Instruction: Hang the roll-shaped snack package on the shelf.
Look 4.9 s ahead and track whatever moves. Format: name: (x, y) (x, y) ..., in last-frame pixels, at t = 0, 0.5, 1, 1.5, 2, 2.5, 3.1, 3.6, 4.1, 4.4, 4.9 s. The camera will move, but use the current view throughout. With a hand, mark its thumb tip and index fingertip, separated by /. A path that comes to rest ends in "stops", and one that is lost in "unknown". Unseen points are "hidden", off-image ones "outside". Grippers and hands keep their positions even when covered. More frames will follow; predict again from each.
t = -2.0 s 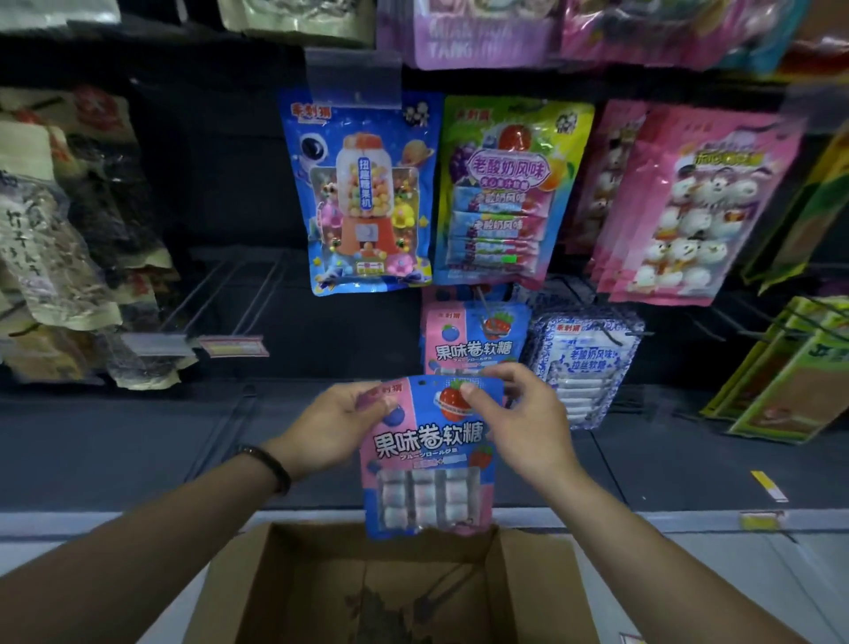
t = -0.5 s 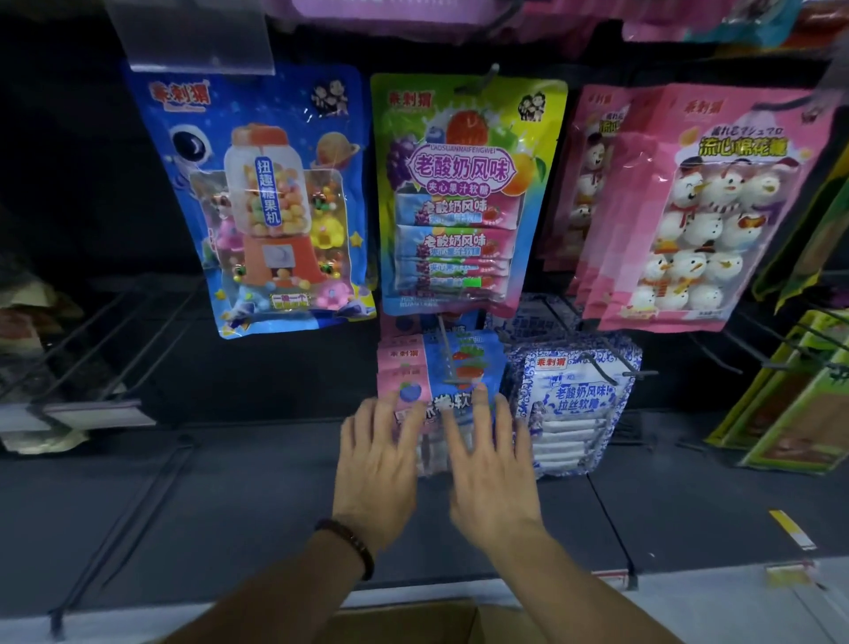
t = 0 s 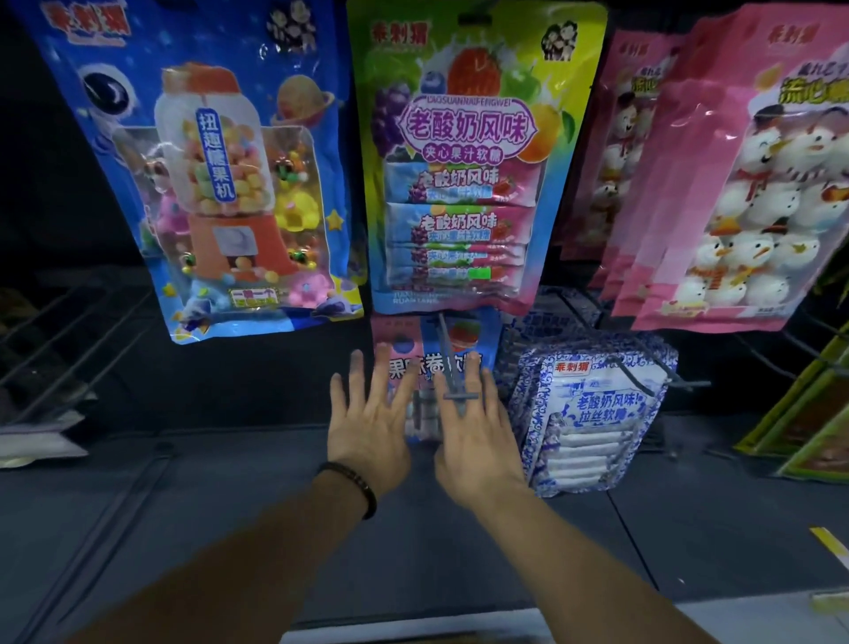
blue and white patterned candy packs: (590, 416) (590, 416) (588, 418) (550, 371) (567, 354) stops
green yogurt candy packs: (464, 159) (464, 159) (464, 159) (464, 159) (464, 159) (473, 165) (444, 157) (450, 155) stops
pink snowman marshmallow packs: (756, 179) (756, 179) (756, 179) (756, 179) (756, 179) (776, 189) (679, 164) (705, 140) (696, 137) stops
blue gumball machine candy packs: (212, 166) (212, 166) (212, 166) (212, 166) (212, 166) (212, 166) (212, 166) (212, 166) (230, 181) (263, 192) (248, 179)
left hand: (410, 432)/(411, 355) (417, 430)/(421, 355) (443, 452)/(468, 377) (437, 450)/(451, 379) (493, 506)/(481, 477) (504, 315)/(532, 162) (494, 256)/(490, 144) (485, 268)/(487, 218) (205, 327)/(154, 182) (217, 265)/(159, 113) (206, 263)/(192, 195)
right hand: (441, 445)/(446, 363) (447, 451)/(445, 377) (563, 477)/(579, 398) (531, 411)/(536, 337) (558, 475)/(548, 396) (744, 244)/(799, 128) (628, 198)/(664, 104) (618, 236)/(645, 131) (306, 283)/(217, 118) (293, 261)/(234, 106) (286, 256)/(230, 104)

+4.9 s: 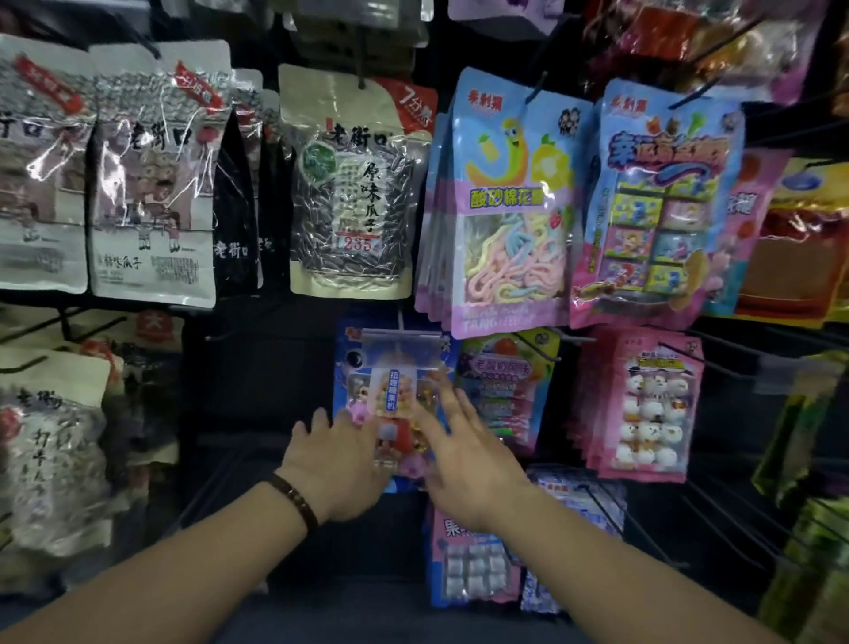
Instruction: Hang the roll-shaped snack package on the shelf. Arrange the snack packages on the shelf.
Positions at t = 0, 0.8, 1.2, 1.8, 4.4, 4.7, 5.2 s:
blue gumball machine candy packs: (393, 405) (440, 355) stops
blue and purple marshmallow rope packs: (511, 206) (505, 211) (479, 221) (485, 230) hidden hidden hidden
blue and pink lucky box candy packs: (657, 206) (656, 213) (623, 211) (606, 214) hidden hidden hidden
left hand: (393, 473)/(375, 424) (580, 282)/(599, 158) (506, 272)/(526, 182) (517, 268)/(529, 185) outside outside outside
right hand: (430, 467)/(413, 389) (623, 262)/(658, 164) (585, 245)/(615, 163) (569, 237)/(586, 179) outside outside outside

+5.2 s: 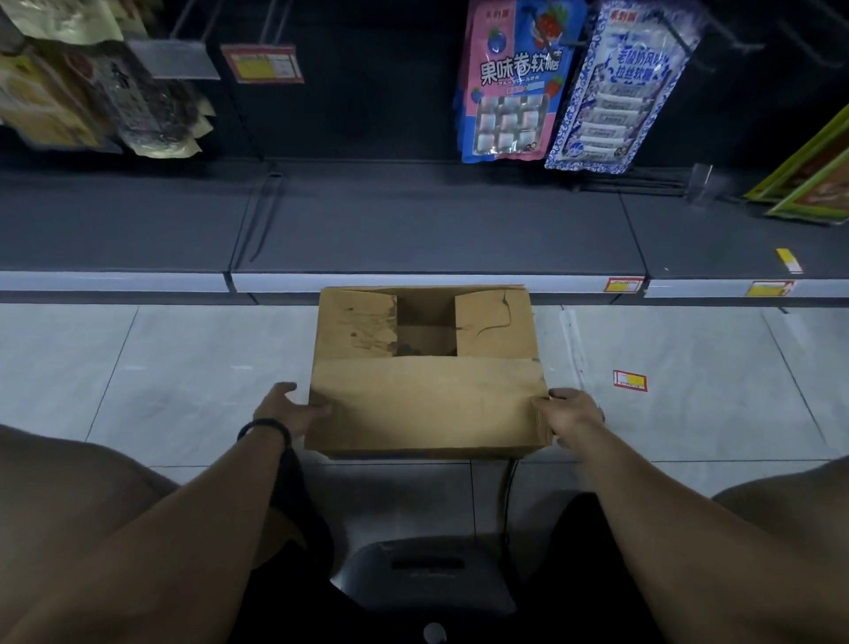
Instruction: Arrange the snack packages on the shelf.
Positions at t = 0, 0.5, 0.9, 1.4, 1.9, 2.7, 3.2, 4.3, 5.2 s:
brown cardboard box: (428, 372) (429, 365) (461, 347) (804, 42) hidden hidden hidden hidden hidden
left hand: (332, 408)/(298, 391) (321, 388)/(322, 361) (346, 288)/(338, 337) outside/(434, 23) unknown
right hand: (531, 394)/(546, 395) (537, 384)/(535, 363) (588, 292)/(571, 348) outside unknown

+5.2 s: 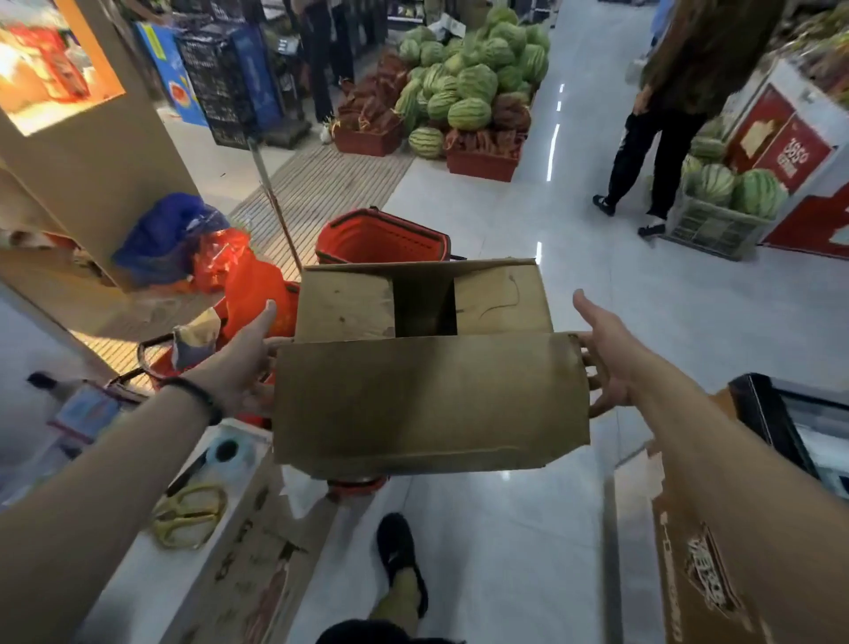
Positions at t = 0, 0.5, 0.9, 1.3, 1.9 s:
brown cardboard box: (428, 368) (416, 231) (408, 192) (389, 188) (387, 204)
left hand: (276, 305)/(313, 349) (307, 191)/(331, 227) (323, 154)/(334, 196) (324, 167)/(331, 202) (338, 219)/(328, 229)
right hand: (574, 292)/(545, 349) (516, 172)/(509, 224) (477, 140)/(475, 183) (437, 140)/(439, 177) (425, 187)/(435, 178)

